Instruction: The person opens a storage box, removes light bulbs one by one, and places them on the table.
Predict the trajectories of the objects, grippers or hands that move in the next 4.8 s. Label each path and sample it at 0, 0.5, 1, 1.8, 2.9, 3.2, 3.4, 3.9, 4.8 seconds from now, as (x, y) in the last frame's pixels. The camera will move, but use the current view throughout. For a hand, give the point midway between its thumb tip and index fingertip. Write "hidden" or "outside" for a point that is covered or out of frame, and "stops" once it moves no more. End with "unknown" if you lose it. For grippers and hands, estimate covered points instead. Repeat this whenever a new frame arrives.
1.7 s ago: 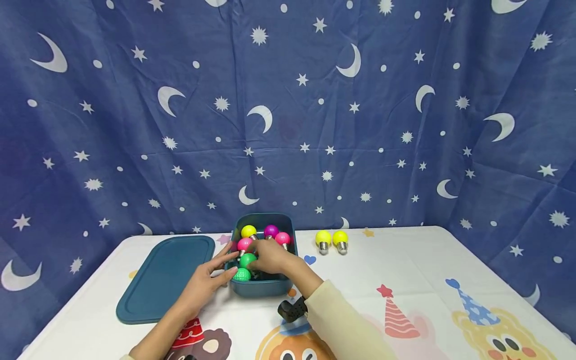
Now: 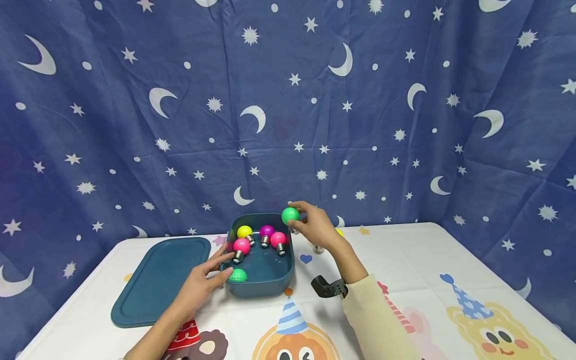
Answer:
green light bulb: (291, 217) (312, 211) (332, 214) (352, 230) (355, 236) stops
right hand: (288, 214) (311, 208) (331, 210) (349, 226) (353, 231) stops

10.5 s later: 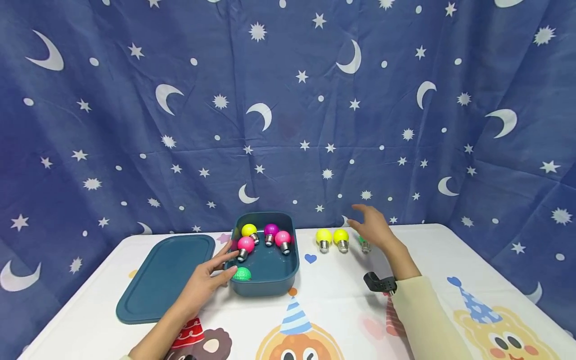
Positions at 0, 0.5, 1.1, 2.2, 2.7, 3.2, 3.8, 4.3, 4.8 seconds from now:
green light bulb: (242, 274) (242, 274) (242, 274) (243, 272) (261, 250) (297, 227) (351, 223) (383, 222) (389, 238)
right hand: (350, 214) (292, 225) (249, 262) (240, 273) (257, 248) (293, 224) (346, 218) (379, 218) (385, 232)

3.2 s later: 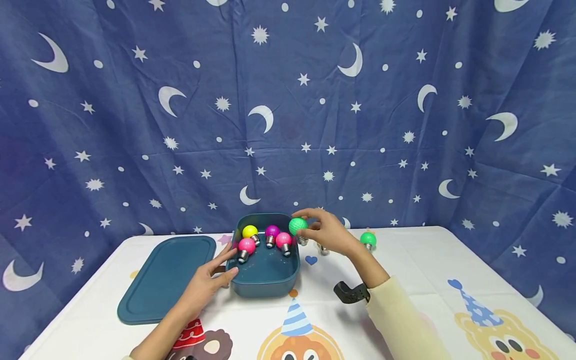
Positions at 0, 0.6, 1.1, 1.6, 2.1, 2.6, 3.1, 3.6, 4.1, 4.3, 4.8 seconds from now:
green light bulb: (298, 228) (352, 225) (384, 224) (390, 240) stops
right hand: (295, 226) (347, 220) (380, 220) (386, 233) (386, 235) (386, 235) (387, 236) (391, 230) (382, 219) (375, 218) (343, 211)

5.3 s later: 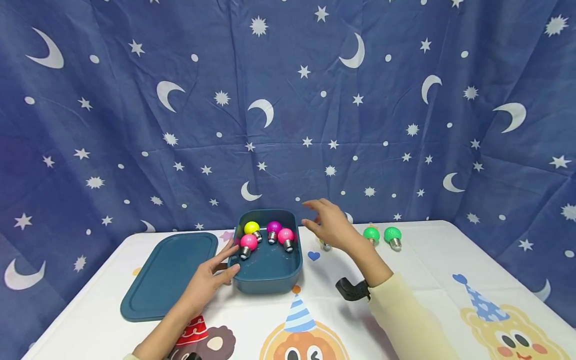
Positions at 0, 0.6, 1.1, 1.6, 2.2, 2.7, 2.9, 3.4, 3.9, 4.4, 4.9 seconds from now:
pink light bulb: (248, 245) (248, 245) (248, 245) (247, 243) (250, 248) (250, 247) (255, 244) (276, 232) (304, 233) (323, 241) (329, 259)
right hand: (302, 214) (262, 227) (250, 234) (242, 243) (242, 251) (244, 248) (247, 243) (268, 231) (297, 232) (317, 240) (324, 254)

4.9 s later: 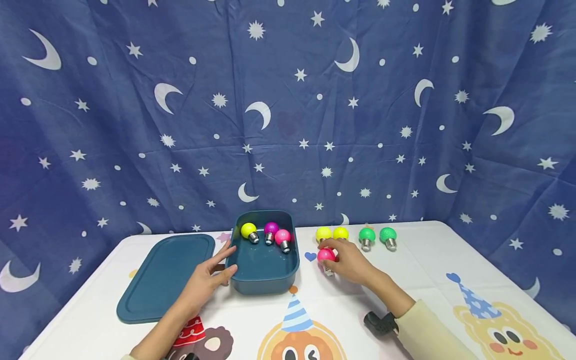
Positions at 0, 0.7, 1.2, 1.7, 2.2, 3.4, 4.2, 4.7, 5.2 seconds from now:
pink light bulb: (283, 239) (283, 239) (283, 239) (283, 239) (283, 239) (276, 235) (276, 247) (277, 253) (263, 255)
right hand: (320, 254) (321, 256) (322, 255) (325, 250) (315, 238) (269, 231) (274, 234) (271, 245) (258, 249)

